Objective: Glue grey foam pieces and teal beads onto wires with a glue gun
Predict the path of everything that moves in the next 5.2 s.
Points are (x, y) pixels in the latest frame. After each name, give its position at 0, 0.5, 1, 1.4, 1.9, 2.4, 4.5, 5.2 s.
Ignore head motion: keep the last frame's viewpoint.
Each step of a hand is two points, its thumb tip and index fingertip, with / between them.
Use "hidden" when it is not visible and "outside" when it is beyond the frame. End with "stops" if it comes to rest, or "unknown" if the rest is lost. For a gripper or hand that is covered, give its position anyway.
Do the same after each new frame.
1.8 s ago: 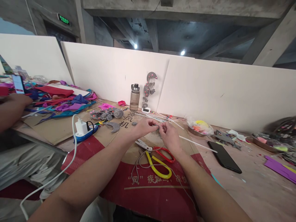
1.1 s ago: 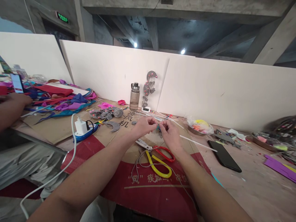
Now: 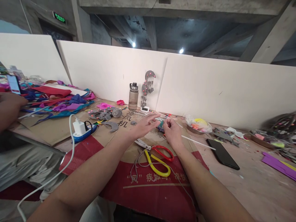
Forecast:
small teal piece: (161, 125) (161, 124) (160, 124) (157, 125) (157, 127) (155, 127) (145, 112) (145, 112)
blue hot glue gun: (161, 130) (161, 130) (161, 130) (161, 130) hidden hidden (171, 117) (161, 116)
thin grey wire cord: (136, 162) (136, 162) (136, 162) (137, 162) (136, 162) (136, 162) (134, 150) (134, 151)
left hand: (159, 122)/(162, 116) (154, 123)/(154, 127) (149, 130)/(141, 133) (152, 120)/(147, 127) (157, 126)/(157, 126) (155, 125)/(155, 126) (145, 109)/(143, 112) (145, 109)/(143, 111)
right hand: (164, 123)/(164, 124) (166, 122)/(165, 124) (165, 123)/(165, 125) (161, 123)/(161, 126) (159, 125)/(160, 127) (158, 125)/(158, 124) (167, 123)/(168, 122) (159, 124)/(160, 117)

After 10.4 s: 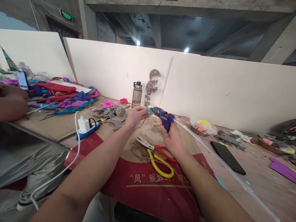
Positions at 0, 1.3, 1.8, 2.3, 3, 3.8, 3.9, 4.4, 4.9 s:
small teal piece: (150, 111) (150, 111) (150, 111) (157, 116) (161, 120) stops
blue hot glue gun: (165, 117) (165, 117) (173, 115) hidden hidden hidden hidden hidden hidden
thin grey wire cord: (138, 149) (138, 150) (138, 150) (139, 149) (141, 151) (141, 151) (141, 151) (144, 151) (144, 151)
left hand: (151, 108)/(147, 110) (152, 109)/(147, 111) (152, 109)/(148, 111) (156, 117)/(154, 116) (159, 121)/(161, 118) (161, 120)/(161, 122) stops

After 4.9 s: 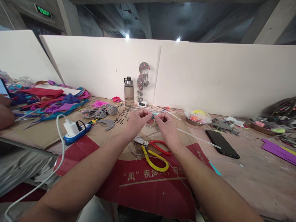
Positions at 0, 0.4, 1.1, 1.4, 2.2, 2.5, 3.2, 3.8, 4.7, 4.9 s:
small teal piece: (153, 117) (153, 118) (154, 119) (152, 120) (153, 120) (153, 120) (152, 121) (150, 124) stops
left hand: (153, 115)/(152, 116) (152, 116)/(151, 117) (156, 116)/(153, 119) (155, 115)/(151, 118) (152, 118)/(151, 119) (152, 119)/(151, 120) (151, 120)/(152, 122) (151, 122)/(149, 124) (152, 123)/(152, 123) (150, 124)/(153, 123)
right hand: (155, 116)/(157, 118) (156, 116)/(157, 119) (157, 115)/(157, 118) (155, 116)/(154, 118) (156, 117)/(155, 117) (156, 117)/(155, 118) (155, 118)/(154, 122) (152, 121)/(152, 124) (153, 122)/(153, 125) (153, 123)/(153, 126)

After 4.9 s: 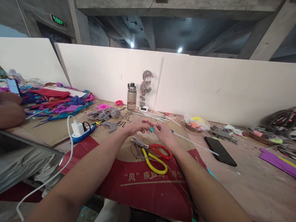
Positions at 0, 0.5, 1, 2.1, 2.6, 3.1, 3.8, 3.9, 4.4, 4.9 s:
small teal piece: (151, 129) (151, 129) (151, 129) (152, 129) (153, 128) (153, 129) (151, 126) (149, 123) (127, 103) (138, 107)
blue hot glue gun: (172, 131) (172, 131) (172, 131) hidden hidden hidden hidden hidden hidden (164, 130)
thin grey wire cord: (137, 149) (137, 148) (137, 148) (137, 150) (137, 149) (137, 150) (138, 150) (138, 150) (144, 129) (134, 129)
left hand: (152, 128)/(154, 127) (145, 116)/(142, 123) (143, 119)/(141, 124) (153, 128)/(153, 128) (153, 127)/(151, 129) (154, 127)/(153, 127) (148, 124)/(149, 125) (146, 121)/(147, 122) (125, 102)/(124, 104) (136, 105)/(136, 105)
right hand: (154, 127)/(154, 130) (155, 126)/(156, 130) (154, 126)/(156, 130) (156, 126)/(155, 129) (156, 125)/(155, 125) (156, 125)/(156, 128) (155, 126)/(154, 125) (154, 126)/(154, 127) (150, 126)/(147, 130) (163, 133)/(168, 136)

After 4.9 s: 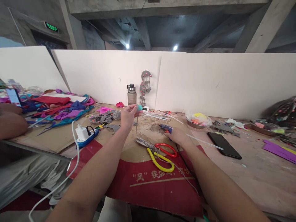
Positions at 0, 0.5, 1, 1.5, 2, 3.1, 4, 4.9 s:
small teal piece: (140, 107) (143, 110) (145, 112) (146, 113) (147, 114) (147, 114) (145, 112) (154, 118)
blue hot glue gun: (167, 129) (165, 125) (163, 121) (161, 115) (160, 116) (161, 116) (160, 116) (170, 126)
thin grey wire cord: (137, 130) (136, 133) (136, 134) (136, 134) (136, 134) (136, 134) (135, 134) (146, 136)
left hand: (138, 106)/(137, 106) (143, 109)/(141, 110) (145, 111)/(143, 115) (147, 111)/(144, 115) (147, 111)/(144, 115) (147, 111)/(144, 115) (145, 111)/(142, 114) (151, 119)/(152, 118)

